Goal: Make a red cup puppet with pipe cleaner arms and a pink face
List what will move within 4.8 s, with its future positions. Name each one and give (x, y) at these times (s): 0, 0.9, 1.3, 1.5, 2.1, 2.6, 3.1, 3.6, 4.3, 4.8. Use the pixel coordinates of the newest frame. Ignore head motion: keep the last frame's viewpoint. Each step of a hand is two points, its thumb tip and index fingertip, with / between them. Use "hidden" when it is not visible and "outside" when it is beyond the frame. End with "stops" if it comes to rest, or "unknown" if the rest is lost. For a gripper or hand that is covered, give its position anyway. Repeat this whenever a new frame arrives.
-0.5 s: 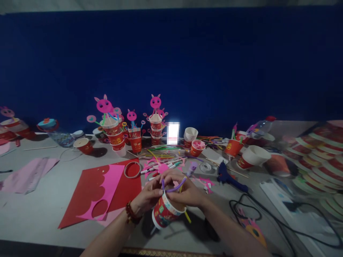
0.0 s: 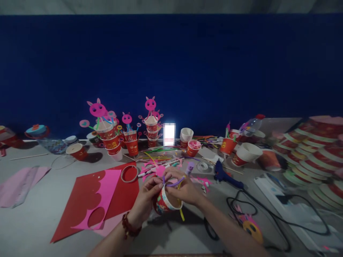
red paper cup with yellow and purple arms: (168, 200) (169, 194) (168, 195) (168, 193) (164, 189) (165, 191) (165, 192) (164, 192) (164, 194) (164, 195)
left hand: (163, 184)/(161, 185) (163, 191)/(162, 181) (175, 207)/(168, 182) (173, 201)/(165, 179) (169, 193)/(161, 177) (171, 198)/(160, 178) (171, 199)/(160, 178) (170, 199)/(159, 179) (171, 203)/(161, 182) (171, 205)/(160, 181)
right hand: (167, 188)/(166, 186) (166, 184)/(167, 181) (168, 186)/(169, 182) (174, 184)/(172, 179) (179, 203)/(171, 190) (172, 177)/(175, 181) (172, 174)/(176, 181) (173, 174)/(174, 178) (168, 182)/(166, 180) (167, 181)/(165, 180)

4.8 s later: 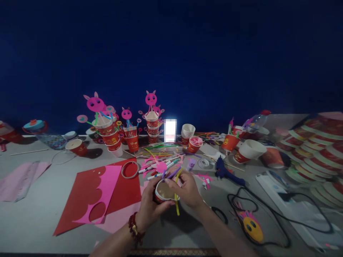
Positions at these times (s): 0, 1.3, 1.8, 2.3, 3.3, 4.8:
red paper cup with yellow and purple arms: (165, 192) (164, 190) (163, 190) (163, 191) (161, 188) (160, 184)
left hand: (172, 202)/(160, 178) (168, 194)/(160, 177) (169, 196)/(160, 177) (169, 196)/(159, 178) (168, 193)/(158, 176) (166, 188)/(156, 173)
right hand: (168, 178)/(166, 177) (167, 182)/(166, 181) (166, 181)/(166, 179) (165, 180)/(165, 176) (166, 178)/(164, 174) (176, 195)/(169, 192)

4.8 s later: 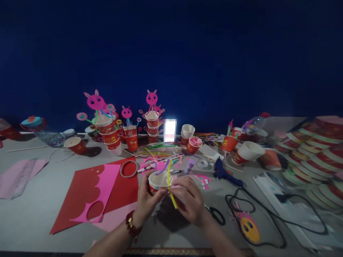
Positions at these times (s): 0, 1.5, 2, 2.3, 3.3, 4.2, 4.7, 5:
left hand: (165, 187)/(155, 172) (164, 191)/(154, 173) (163, 189)/(153, 173) (162, 189)/(152, 174) (163, 189)/(152, 174) (163, 191)/(153, 174) (164, 192)/(153, 174) (165, 196)/(156, 176)
right hand: (174, 195)/(168, 191) (174, 191)/(171, 192) (172, 192)/(171, 192) (172, 193)/(169, 192) (171, 190)/(170, 193) (172, 191)/(171, 193) (171, 190)/(172, 184) (169, 195)/(169, 185)

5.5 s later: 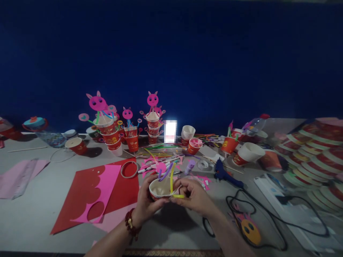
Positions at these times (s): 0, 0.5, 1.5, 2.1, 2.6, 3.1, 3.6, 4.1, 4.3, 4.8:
blue hot glue gun: (224, 173) (224, 173) (224, 173) (224, 173) (224, 173) (224, 173) (224, 173) (224, 173) (225, 173) (239, 166)
left hand: (167, 200)/(157, 177) (167, 200)/(157, 177) (169, 198)/(159, 178) (169, 197)/(159, 177) (169, 195)/(159, 175) (168, 195)/(159, 175) (167, 194)/(157, 175) (165, 192)/(156, 174) stops
right hand: (169, 201)/(173, 194) (169, 199)/(173, 192) (171, 197)/(181, 194) (171, 195)/(176, 192) (170, 196)/(176, 190) (171, 204)/(175, 193) (177, 204)/(175, 186) (232, 180)/(227, 170) (230, 181)/(224, 171) (233, 169)/(229, 171)

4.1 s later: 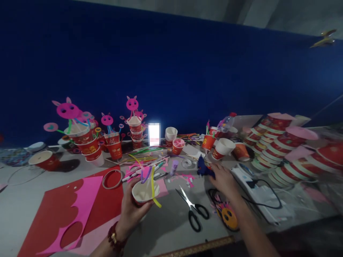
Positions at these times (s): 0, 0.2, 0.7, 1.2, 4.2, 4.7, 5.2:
blue hot glue gun: (205, 168) (204, 168) (214, 161) (189, 196) (205, 171) stops
left hand: (150, 196)/(140, 180) (150, 195)/(139, 179) (150, 194)/(139, 179) (152, 196)/(141, 178) (152, 197)/(141, 180) (152, 199)/(141, 182) (155, 202)/(142, 181)
right hand: (212, 174)/(208, 165) (211, 175)/(205, 166) (212, 164)/(209, 166) (190, 203)/(188, 199) (208, 175)/(205, 166) (159, 203)/(154, 197) (157, 201)/(158, 201)

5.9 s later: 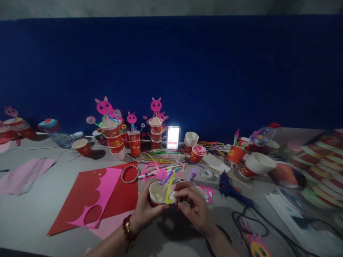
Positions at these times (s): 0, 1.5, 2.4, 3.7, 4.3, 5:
red paper cup with yellow and purple arms: (160, 194) (166, 228) (170, 233) (162, 204) (162, 203) (162, 222)
left hand: (168, 205)/(160, 182) (162, 203)/(178, 222) (171, 216)/(181, 216) (167, 217)/(166, 193) (169, 219)/(166, 192) (154, 200)/(173, 212)
right hand: (180, 202)/(175, 199) (177, 201)/(178, 197) (173, 196)/(177, 199) (174, 217)/(172, 215) (172, 216)/(170, 218) (175, 211)/(174, 182)

